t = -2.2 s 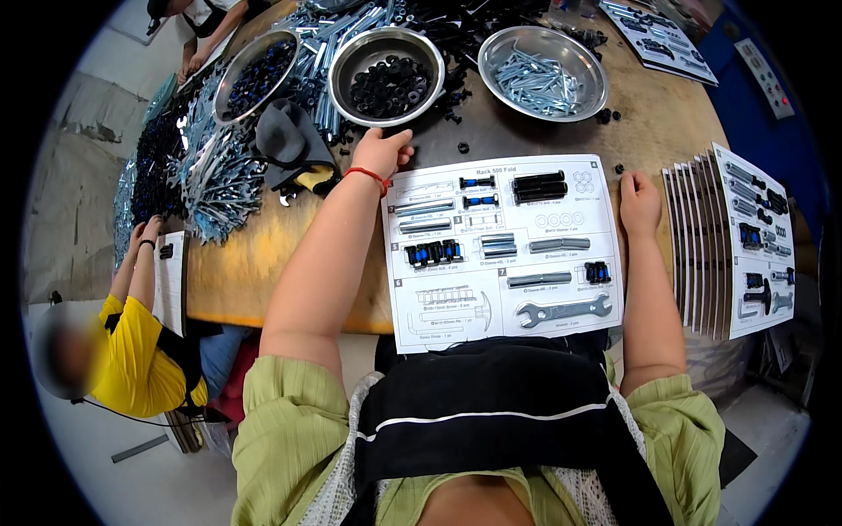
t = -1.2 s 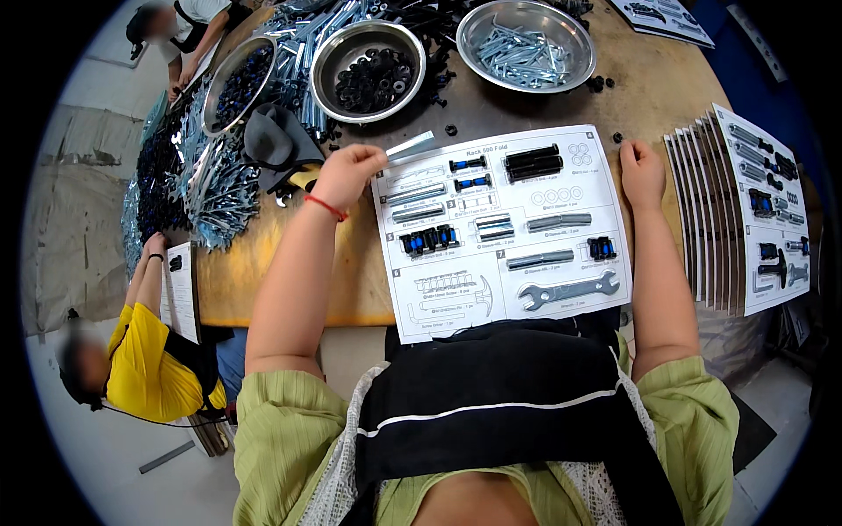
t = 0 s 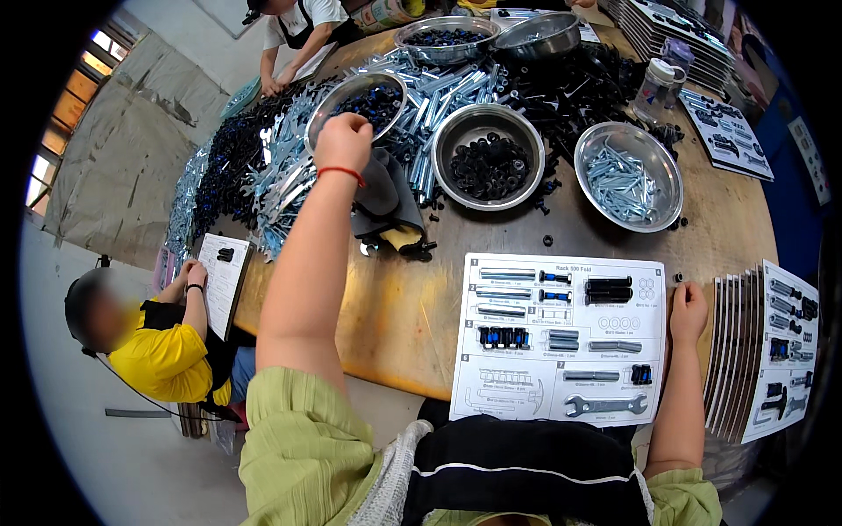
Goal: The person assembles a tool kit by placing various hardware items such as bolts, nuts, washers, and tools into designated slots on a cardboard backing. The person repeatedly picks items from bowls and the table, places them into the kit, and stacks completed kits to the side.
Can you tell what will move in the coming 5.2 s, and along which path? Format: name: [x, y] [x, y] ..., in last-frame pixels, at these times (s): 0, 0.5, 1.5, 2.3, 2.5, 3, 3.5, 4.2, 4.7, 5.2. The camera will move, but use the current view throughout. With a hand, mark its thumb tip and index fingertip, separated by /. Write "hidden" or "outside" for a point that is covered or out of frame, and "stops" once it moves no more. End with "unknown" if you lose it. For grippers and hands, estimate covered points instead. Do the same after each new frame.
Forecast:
black bolt with blue band and nut: hidden hidden [575, 269] [554, 301] [556, 306] stops
left hand: [365, 127]/[363, 127] [365, 118]/[360, 103] [566, 268]/[572, 259] [541, 308]/[542, 304] [542, 313]/[541, 303] [435, 244]/[430, 234] [465, 190]/[475, 199] [503, 235]/[497, 219] [495, 230]/[490, 224] [508, 233]/[497, 232]
right hand: [680, 283]/[678, 288] [679, 280]/[678, 286] [574, 284]/[579, 259] [560, 310]/[562, 304] [558, 316]/[561, 309] [562, 280]/[565, 267] [529, 206]/[542, 184] [527, 233]/[527, 225] [556, 232]/[553, 225] [565, 236]/[563, 231]

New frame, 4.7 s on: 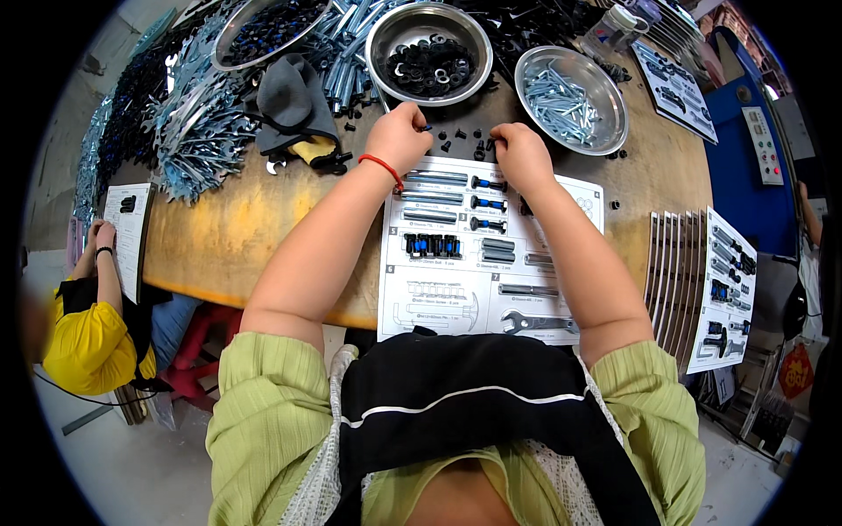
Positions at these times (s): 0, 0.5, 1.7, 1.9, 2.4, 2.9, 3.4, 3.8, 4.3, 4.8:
left hand: [428, 135]/[422, 128] [442, 139]/[429, 138] [418, 299]/[417, 293] [425, 309]/[426, 289] [405, 286]/[398, 256] [445, 136]/[441, 132] [463, 128]/[459, 127] [439, 137]/[435, 135] [364, 173]/[362, 171] [359, 177]/[358, 174]
right hand: [498, 142]/[495, 135] [508, 147]/[505, 143] [446, 301]/[444, 291] [442, 309]/[439, 303] [457, 272]/[460, 253] [479, 133]/[479, 125] [512, 134]/[513, 121] [511, 144]/[511, 139] [506, 133]/[507, 120] [498, 135]/[502, 130]

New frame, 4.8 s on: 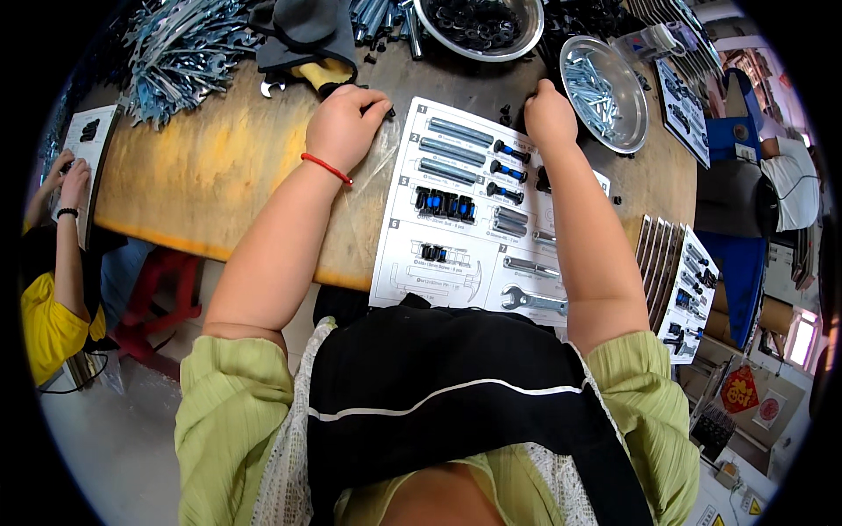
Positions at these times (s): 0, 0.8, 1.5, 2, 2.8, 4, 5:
black hammer-shaped tool: hidden hidden hidden hidden hidden [453, 282] [444, 264]
left hand: [384, 103]/[380, 100] [456, 246]/[456, 243] [470, 271]/[479, 254] [459, 264]/[468, 240] [403, 189]/[398, 186] [421, 295]/[426, 281] [390, 227]/[385, 211]
right hand: [537, 98]/[540, 94] [477, 254]/[478, 251] [484, 274]/[485, 250] [479, 268]/[477, 253] [526, 89]/[539, 57] [496, 304]/[497, 288] [562, 112]/[569, 100]

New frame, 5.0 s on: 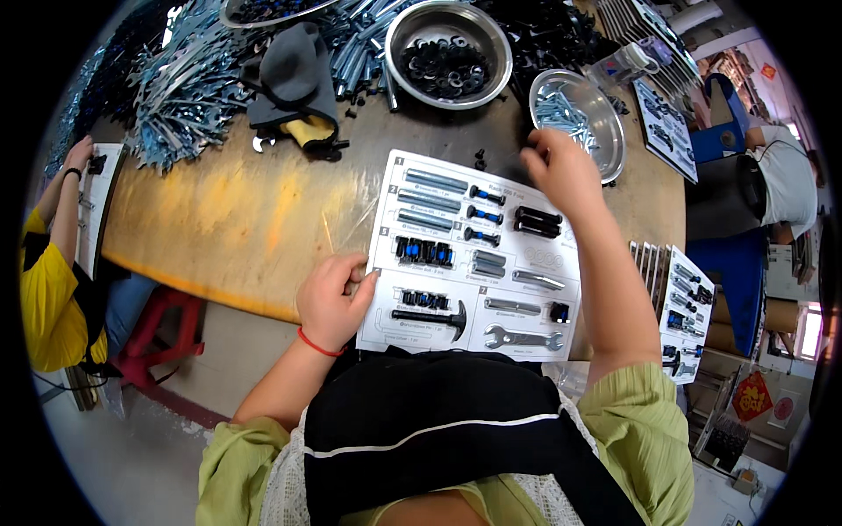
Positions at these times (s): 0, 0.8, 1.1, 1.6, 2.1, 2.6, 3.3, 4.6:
silver hex key: hidden [571, 165] [407, 341] [398, 328] stops
left hand: [369, 278]/[364, 263] [370, 279]/[366, 272] [373, 286]/[369, 279] [378, 280]/[375, 273] [365, 243]/[364, 232] [377, 224]/[373, 218] stops
right hand: [530, 157]/[538, 144] [573, 166]/[572, 163] [436, 351]/[438, 351] [428, 344]/[437, 343] [612, 255]/[619, 247] [631, 214]/[633, 214] [634, 180]/[631, 170] [622, 189]/[622, 186]

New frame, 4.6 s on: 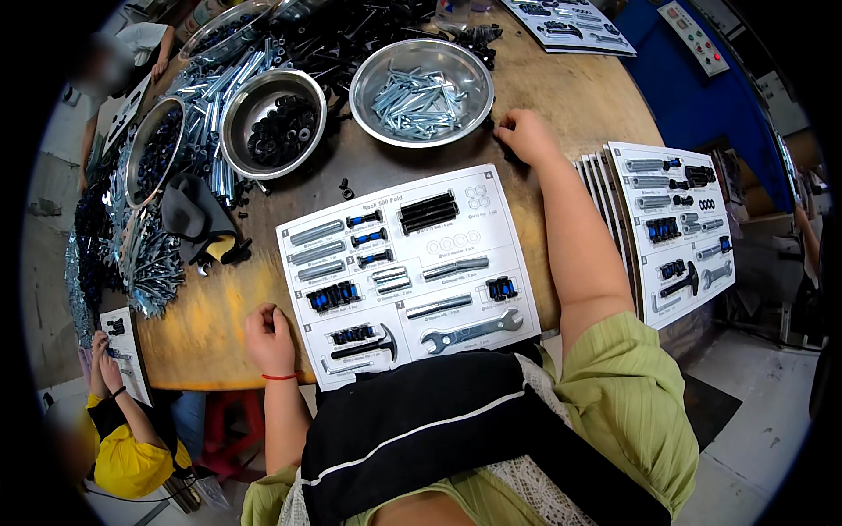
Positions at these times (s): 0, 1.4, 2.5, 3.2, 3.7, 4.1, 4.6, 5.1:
bunch of black nuts: [501, 133] [491, 146] [473, 198] hidden hidden hidden hidden hidden
bunch of black washers: hidden hidden hidden hidden [280, 159] [274, 175] stops
left hand: [276, 311]/[273, 308] [274, 314]/[271, 311] [273, 319]/[270, 317] [265, 335]/[261, 333] [261, 340]/[258, 339] stops
right hand: [499, 134]/[501, 129] [488, 160]/[490, 138] [476, 216]/[460, 195] [295, 166]/[289, 157] [273, 171]/[271, 166] [273, 188]/[265, 180] stops

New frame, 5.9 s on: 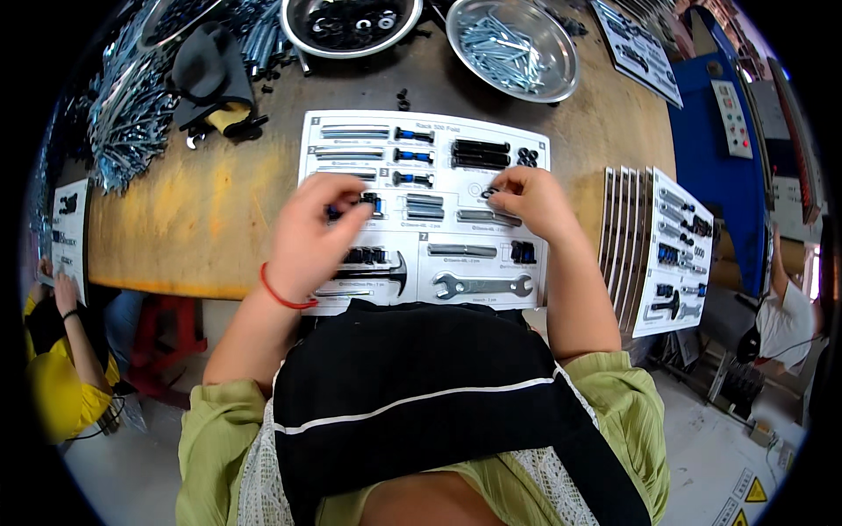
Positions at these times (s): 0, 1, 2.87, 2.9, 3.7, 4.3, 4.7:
white printed kit card: [424, 209] [424, 209] [423, 206] [423, 205] [429, 201] [466, 201] [637, 244]
bunch of black washers: [491, 193] [539, 190] [543, 205] stops
left hand: [360, 210]/[359, 191] [509, 241]/[509, 190] [356, 227]/[322, 188] [355, 226]/[323, 189] [303, 194]/[324, 181] [327, 182]/[360, 170] [649, 208]/[647, 204]
right hand: [497, 200]/[496, 186] [518, 215]/[522, 195] [555, 252]/[567, 227] [553, 253]/[565, 227] [581, 245]/[583, 219] [615, 247]/[619, 223] [731, 272]/[728, 260]

